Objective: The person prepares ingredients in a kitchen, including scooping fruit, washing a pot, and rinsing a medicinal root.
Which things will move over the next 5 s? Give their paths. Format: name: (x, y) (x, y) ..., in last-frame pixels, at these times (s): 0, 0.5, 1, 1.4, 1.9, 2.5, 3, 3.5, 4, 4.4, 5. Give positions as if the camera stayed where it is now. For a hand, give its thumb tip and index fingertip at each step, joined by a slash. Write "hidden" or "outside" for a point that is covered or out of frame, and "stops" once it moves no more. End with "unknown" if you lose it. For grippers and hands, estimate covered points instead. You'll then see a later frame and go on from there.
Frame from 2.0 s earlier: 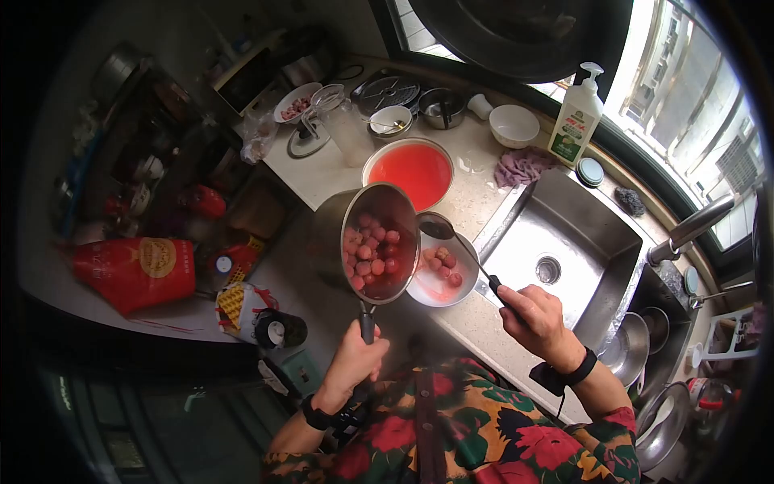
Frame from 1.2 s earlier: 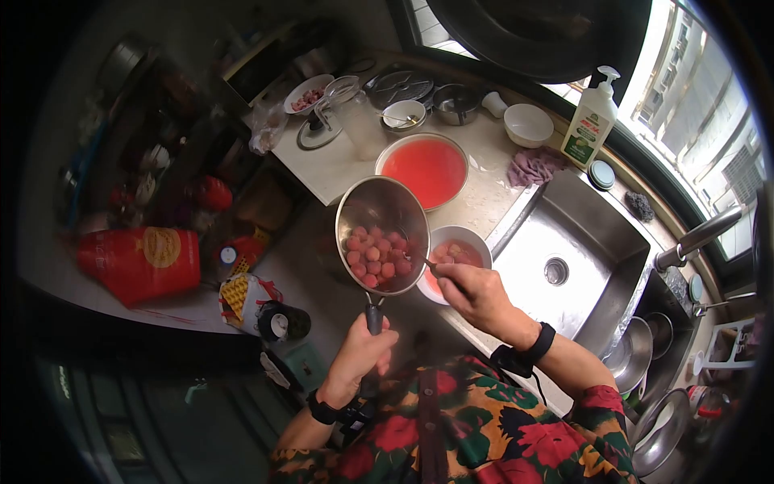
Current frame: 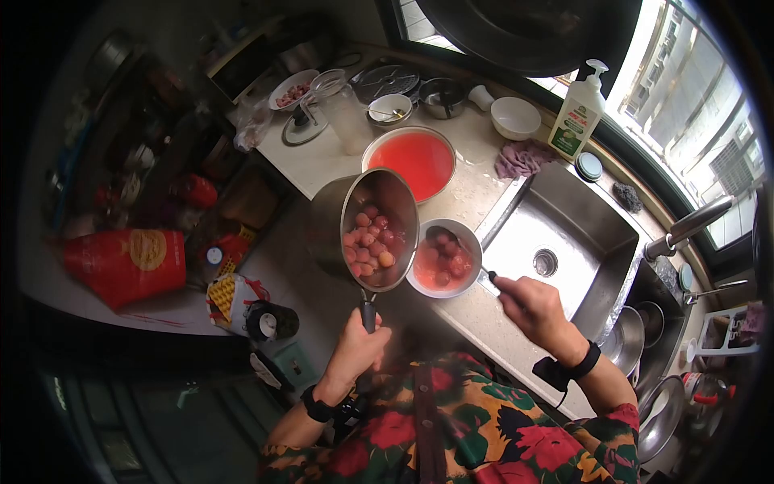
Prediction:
steel saucepan with black handle: (365, 231) (377, 232) (376, 232) (378, 232) (383, 231) (384, 230) (383, 227) (391, 226) stops
steel ladle with black handle: (472, 260) (434, 253) (416, 266) (423, 266) (455, 274) (491, 277) (419, 269) (462, 282) (471, 258) (443, 253) (479, 277)
right hand: (505, 296)/(504, 281) (475, 312)/(468, 299) (465, 330)/(453, 313) (478, 308)/(463, 287) (518, 320)/(501, 299) (538, 323)/(530, 306) (482, 308)/(466, 287) (525, 321)/(510, 301) (516, 303)/(509, 282) (492, 302)/(481, 277) (526, 326)/(519, 305)

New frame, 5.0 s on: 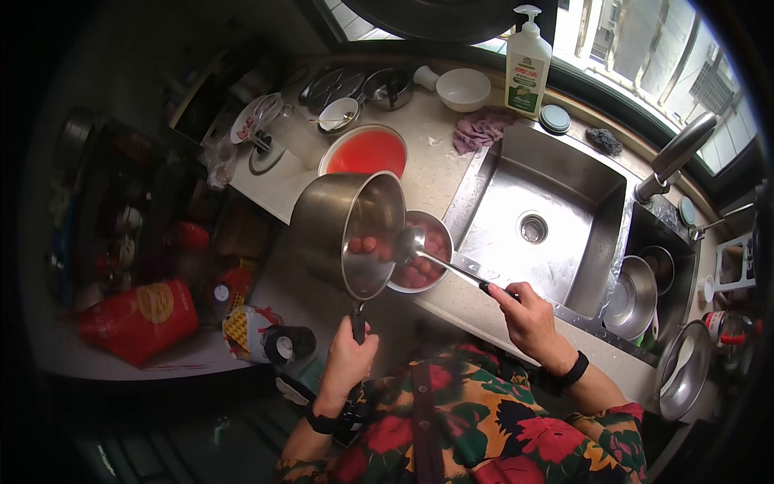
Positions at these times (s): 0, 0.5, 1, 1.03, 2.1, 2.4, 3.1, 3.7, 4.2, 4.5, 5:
steel saucepan with black handle: (350, 236) (351, 235) (333, 229) (331, 229) (287, 233) (349, 224) (560, 233) (563, 229) (569, 222) (569, 224) (557, 227)
steel ladle with black handle: (446, 265) (418, 269) (462, 264) (464, 259) (356, 244) (357, 260) (578, 251) (579, 211) (581, 207) (581, 210) (561, 233)
right hand: (509, 306)/(494, 286) (486, 305)/(466, 284) (514, 310)/(507, 290) (515, 309)/(509, 289) (406, 305)/(399, 287) (407, 319)/(404, 306) (683, 203)/(681, 198) (670, 171)/(669, 174) (674, 176)/(669, 177) (641, 198)/(640, 193) (596, 239)/(598, 235)

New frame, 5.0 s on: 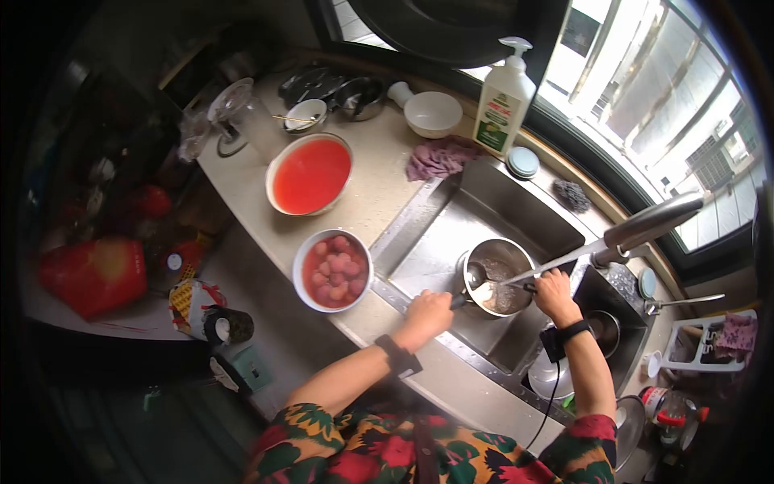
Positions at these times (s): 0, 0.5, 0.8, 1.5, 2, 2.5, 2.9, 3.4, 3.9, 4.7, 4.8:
steel saucepan with black handle: (497, 277) (508, 282) (503, 277) (504, 279) (501, 283) (487, 273) (477, 229) (517, 293) (512, 294) (494, 297) (492, 295)
steel ladle with black handle: (504, 283) (504, 301) (527, 283) (526, 291) (524, 289) (531, 306) (539, 313) (531, 315) (538, 312) (510, 314) (504, 316)
left hand: (451, 311)/(448, 308) (462, 317)/(459, 303) (462, 318)/(458, 303) (461, 317)/(458, 304) (481, 313)/(481, 314) (459, 342)/(463, 326) (428, 316)/(430, 281) (474, 342)/(480, 335) (471, 333)/(478, 334) (478, 358)/(482, 347) (467, 362)/(473, 342)
right hand: (540, 296)/(543, 293) (522, 318)/(524, 310) (539, 320)/(539, 306) (537, 318)/(537, 315) (531, 313)/(537, 299) (539, 352)/(538, 332) (541, 357)/(542, 339) (529, 340)/(536, 333) (650, 253)/(647, 251) (525, 345)/(526, 331) (526, 337)/(524, 326)

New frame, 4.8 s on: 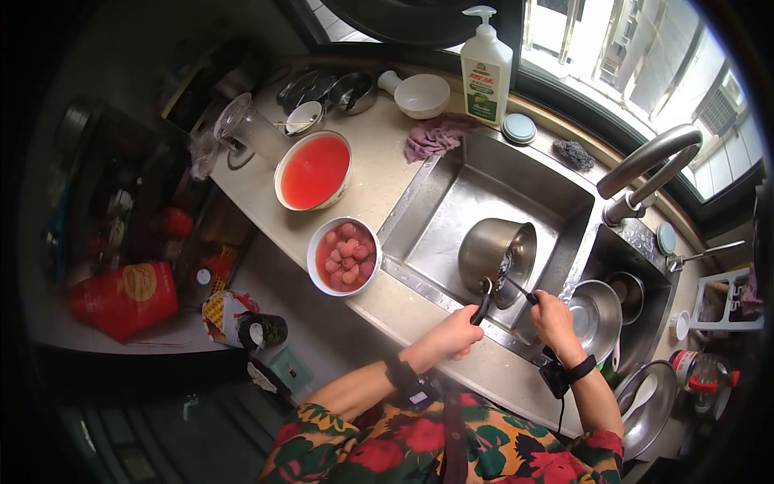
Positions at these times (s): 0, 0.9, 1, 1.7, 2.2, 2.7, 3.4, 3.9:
steel saucepan with black handle: (497, 263) (459, 205) (458, 210) (429, 233) (402, 320) (331, 367) (221, 327) (225, 331)
steel ladle with black handle: (515, 284) (519, 307) (519, 314) (476, 309) (418, 349) (346, 383) (568, 325) (567, 345)
left hand: (477, 332)/(484, 312) (414, 315)/(419, 280) (412, 320)/(418, 286) (385, 345)/(397, 306) (343, 423)/(362, 390) (293, 452)/(308, 425) (231, 396)/(237, 377) (233, 396)/(239, 381)
right hand: (539, 303)/(537, 292) (544, 347)/(533, 347) (544, 355)/(533, 356) (497, 373)/(495, 356) (454, 408)/(463, 393) (404, 428)/(396, 420) (574, 382)/(587, 371) (585, 364)/(591, 363)

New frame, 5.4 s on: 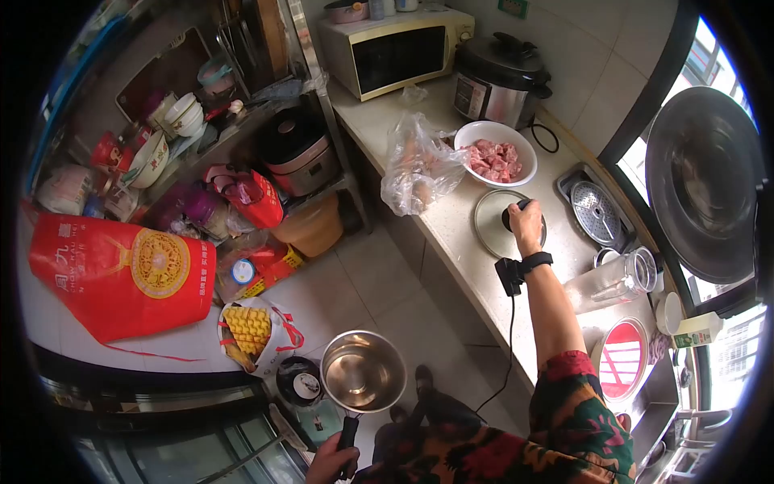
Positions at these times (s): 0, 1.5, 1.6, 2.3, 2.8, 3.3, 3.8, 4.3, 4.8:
steel saucepan with black handle: (363, 373) (389, 391) (379, 389) (417, 415) (481, 418) (487, 409) (487, 390) (481, 397) (461, 378)
glass lid with black knob: (508, 224) (396, 399) (385, 395) (422, 418) (486, 419) (492, 410) (492, 391) (486, 398) (466, 379)
dark cabinet door: (484, 309) (515, 374) (513, 368) (491, 443) stops
dark cabinet door: (423, 244) (423, 244) (423, 244) (423, 244) (423, 244) (423, 244) (423, 244) (426, 283) (441, 327)
left hand: (357, 442)/(352, 452) (331, 466)/(332, 468) (317, 465)/(323, 461) (330, 446)/(349, 436) (410, 451)/(422, 440) (425, 429)/(433, 421) (461, 384)/(462, 378) (447, 366)/(457, 356) (434, 400)/(435, 399)
right hand: (515, 207)/(534, 199) (521, 380)/(528, 370) (518, 373)/(527, 364) (466, 473)/(475, 475) (421, 429)/(417, 429) (438, 413)/(435, 411) (444, 404)/(444, 406) (438, 408)/(437, 412) (426, 400)/(428, 396)

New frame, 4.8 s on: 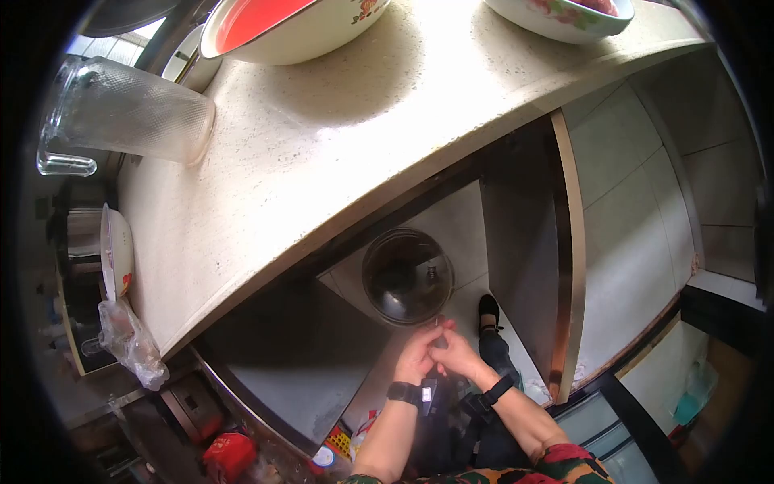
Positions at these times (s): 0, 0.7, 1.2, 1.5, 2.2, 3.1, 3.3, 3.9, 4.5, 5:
steel saucepan with black handle: (408, 278) (382, 214) (360, 203) (361, 207) hidden hidden hidden hidden hidden hidden
white bowl of red fruit: (561, 15) (561, 15) (561, 15) (561, 15) (561, 15) (561, 15) (561, 15) (538, 14) (519, 12) (228, 268)
glass lid with black knob: (408, 276) (382, 211) (358, 200) (358, 206) hidden hidden hidden hidden hidden hidden
dark cabinet door: (535, 254) (535, 254) (535, 254) (535, 254) (535, 254) (415, 250) (416, 254) hidden hidden hidden
dark cabinet door: (290, 357) (290, 357) (290, 357) (290, 357) (227, 393) (213, 355) (213, 355) hidden hidden hidden
left hand: (436, 328)/(440, 320) (400, 250)/(404, 246) (392, 227)/(395, 219) (401, 238)/(401, 229) (238, 432)/(219, 429) (330, 379)/(316, 355) (391, 375)/(391, 340) (493, 23)/(472, 42) outside (142, 312)/(169, 274)
right hand: (428, 348)/(430, 334) (404, 268)/(411, 263) (403, 226)/(408, 219) (420, 210)/(427, 198) (538, 388)/(539, 378) (613, 267)/(601, 231) (654, 141)/(631, 114) outside outside (181, 164)/(209, 185)

